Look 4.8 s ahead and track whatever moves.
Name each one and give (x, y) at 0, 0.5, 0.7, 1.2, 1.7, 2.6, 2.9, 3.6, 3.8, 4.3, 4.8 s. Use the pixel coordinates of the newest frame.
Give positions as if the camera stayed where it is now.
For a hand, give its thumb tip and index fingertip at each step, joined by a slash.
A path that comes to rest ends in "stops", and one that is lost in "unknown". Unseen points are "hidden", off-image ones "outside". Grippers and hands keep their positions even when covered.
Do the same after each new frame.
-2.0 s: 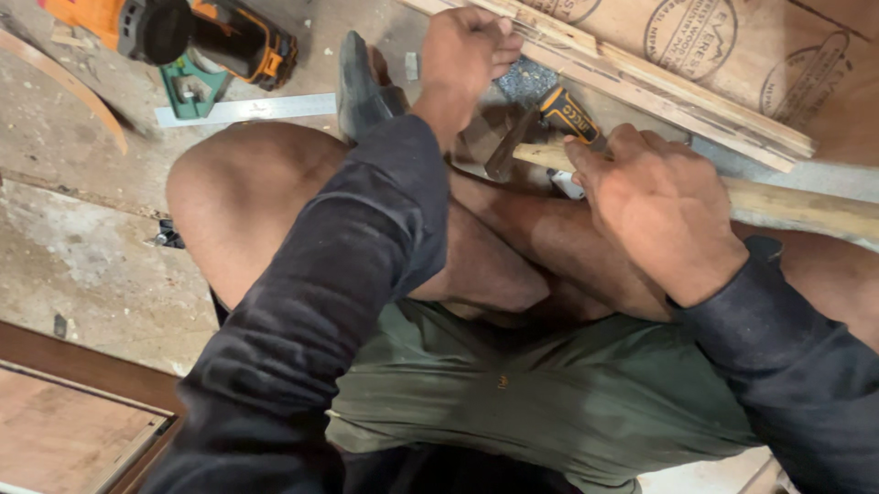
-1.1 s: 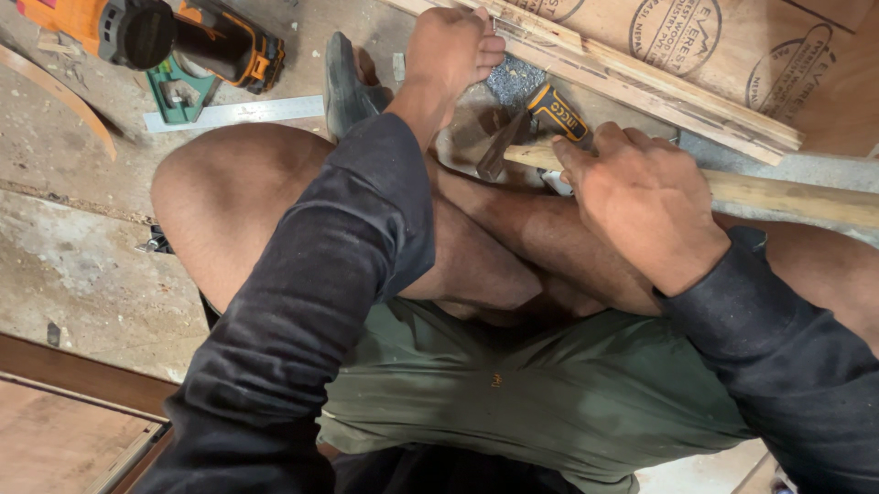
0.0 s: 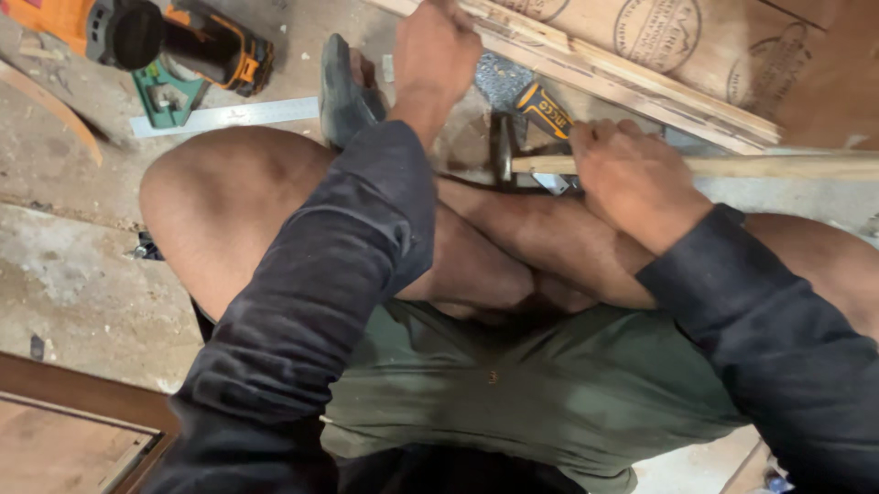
wooden-handled hammer: (700, 166) (708, 188) (650, 191) stops
left hand: (466, 32)/(466, 29) (469, 22)/(459, 17) (468, 7)/outside (468, 12)/(477, 12) outside (463, 41)/(472, 24) (453, 44)/(465, 28) (430, 45)/(461, 10) (435, 38)/(458, 20) (455, 36)/(477, 10) (475, 33)/outside
right hand: (596, 170)/(589, 143) (565, 186)/(573, 164) (547, 145)/(550, 121) (556, 68)/(560, 57) (541, 80)/(553, 72) (493, 43)/outside (493, 47)/outside (460, 55)/(452, 44) (469, 48)/(459, 36) (476, 41)/(467, 29) (485, 38)/(473, 30)

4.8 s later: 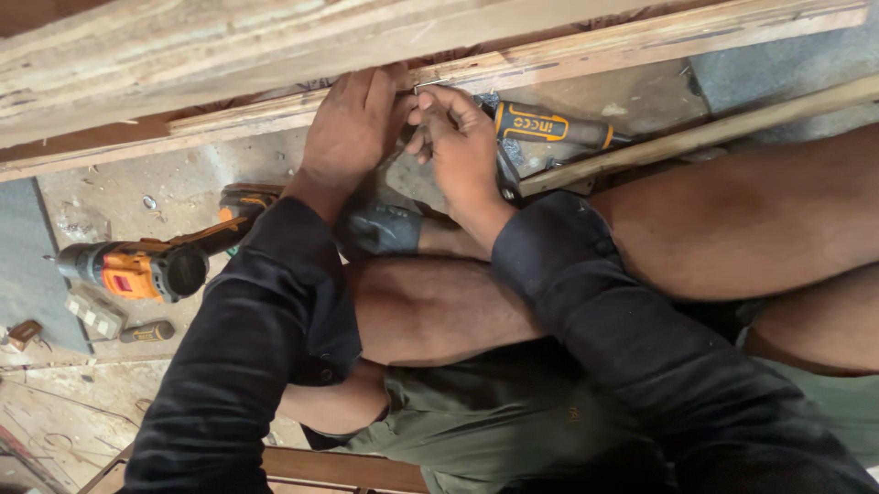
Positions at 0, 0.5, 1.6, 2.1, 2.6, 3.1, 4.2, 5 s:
left hand: (411, 104)/(399, 70) (412, 105)/(402, 72) (410, 104)/(402, 87) (401, 110)/(402, 96) (413, 109)/(406, 93) (414, 115)/(411, 92) (412, 106)/(408, 89) (370, 114)/(381, 76)
right hand: (424, 99)/(414, 98) (424, 102)/(414, 100) (421, 101)/(413, 105) (423, 99)/(413, 102) (424, 99)/(413, 102) (428, 99)/(417, 104) (430, 95)/(419, 104) (551, 179)/(552, 169)

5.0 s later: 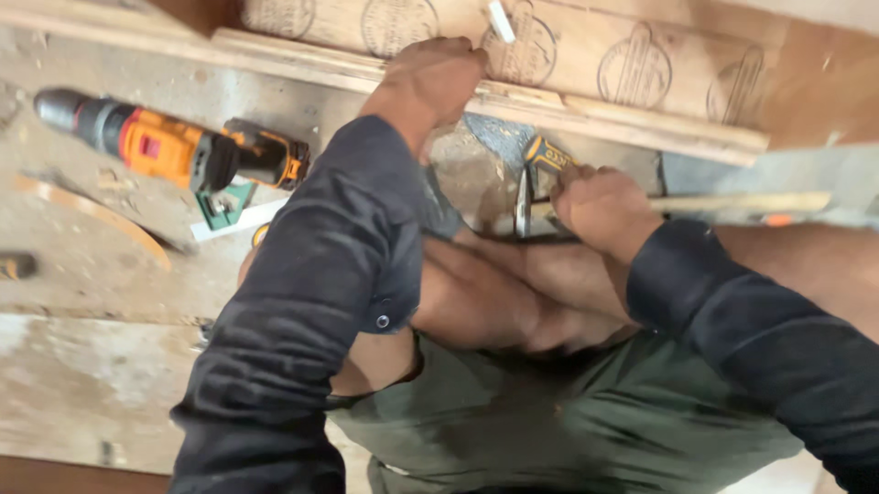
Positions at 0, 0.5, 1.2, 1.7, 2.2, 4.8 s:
wooden-handled hammer: (673, 204) (739, 197) (707, 171) (715, 135) (722, 170) (673, 140)
left hand: (450, 94)/(474, 70) (463, 89)/(469, 79) (474, 78)/(479, 68) (477, 78)/(482, 67) (489, 74)/(496, 66) unknown
right hand: (571, 204)/(571, 197) (570, 223)/(553, 192) (563, 182)/(505, 147) (569, 154)/(527, 121) (569, 183)/(538, 147) (578, 106)/(593, 93)

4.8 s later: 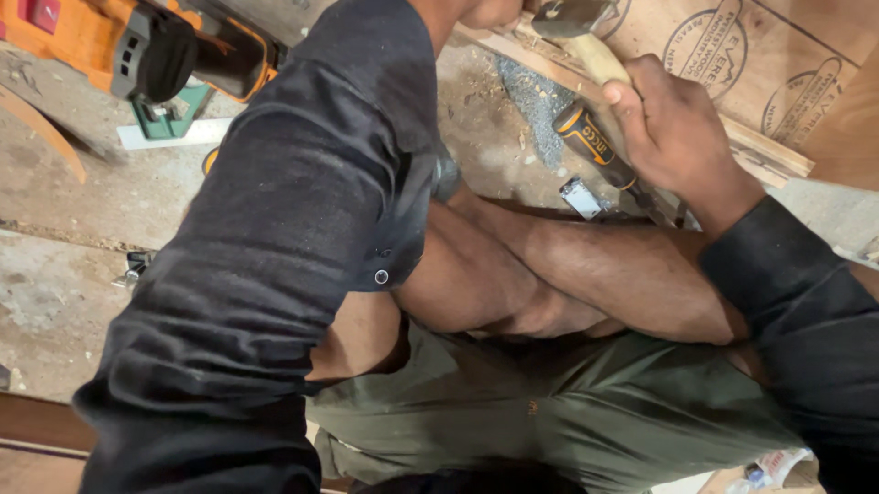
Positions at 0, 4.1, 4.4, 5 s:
wooden-handled hammer: (687, 158) (723, 198) (709, 161) (691, 163)
right hand: (607, 92)/(625, 81) (597, 159)/(603, 129) (642, 100)/(645, 114) (625, 88)/(633, 95)

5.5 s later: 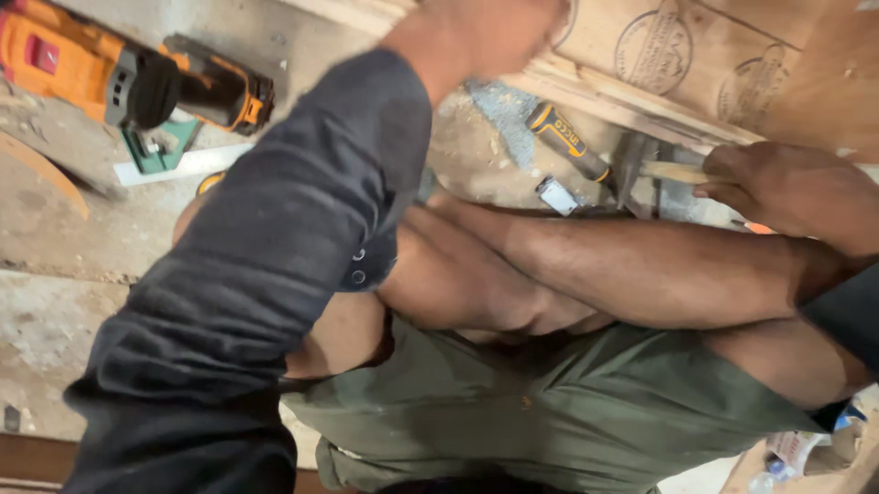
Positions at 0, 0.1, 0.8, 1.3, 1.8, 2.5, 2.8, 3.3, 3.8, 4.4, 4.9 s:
wooden-handled hammer: (797, 188) (808, 202) (771, 187) stops
small thin screwdriver: hidden hidden hidden hidden hidden (491, 99) (475, 103) (464, 107) (466, 98) stops
left hand: (537, 55)/(536, 46) (535, 71)/(523, 64) (492, 40)/(477, 40) (491, 127)/(492, 111) (477, 119)/(480, 107) (482, 54)/(481, 74) (479, 48)/(484, 57) (468, 56)/(476, 63) (473, 55)/(478, 60) (476, 57)/(481, 63) (484, 52)/(485, 59)
right hand: (706, 198)/(718, 174) (722, 206)/(729, 183) (576, 258)/(556, 256) (702, 271)/(707, 252) (744, 311)/(757, 296) (493, 102)/(480, 98) (478, 108)/(469, 112) (463, 113)/(462, 112) (464, 112)/(456, 106) (467, 116)/(458, 107) (468, 107)/(459, 102)

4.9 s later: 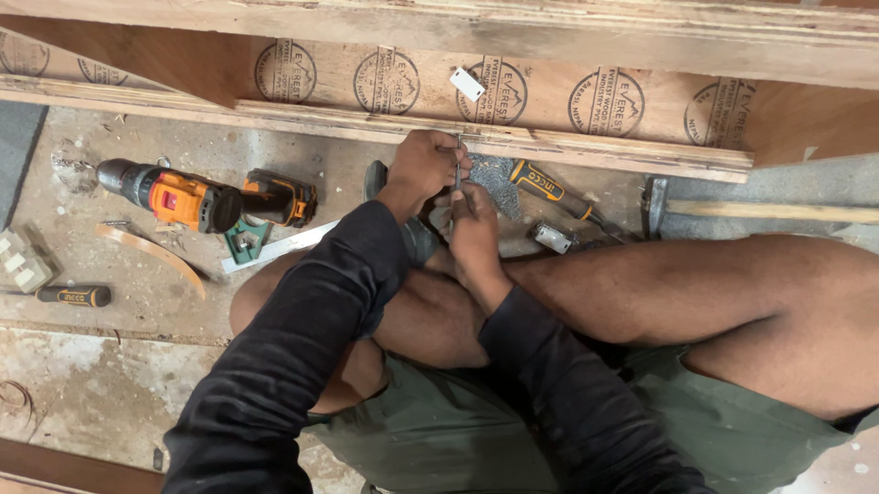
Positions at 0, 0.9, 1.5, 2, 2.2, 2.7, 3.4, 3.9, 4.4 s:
left hand: (461, 149)/(465, 152) (461, 149)/(461, 151) (463, 152)/(459, 152) (461, 154)/(460, 154) (463, 154)/(459, 153) (468, 159)/(466, 162) (472, 170)/(465, 171) (475, 170)/(468, 172) (468, 162)/(469, 167)
right hand: (456, 192)/(449, 189) (449, 210)/(456, 209) (443, 214)/(452, 209) (443, 210)/(452, 205) (454, 207)/(453, 208) (446, 214)/(458, 221) (448, 210)/(450, 206) (446, 209)/(452, 214) (458, 185)/(438, 197)

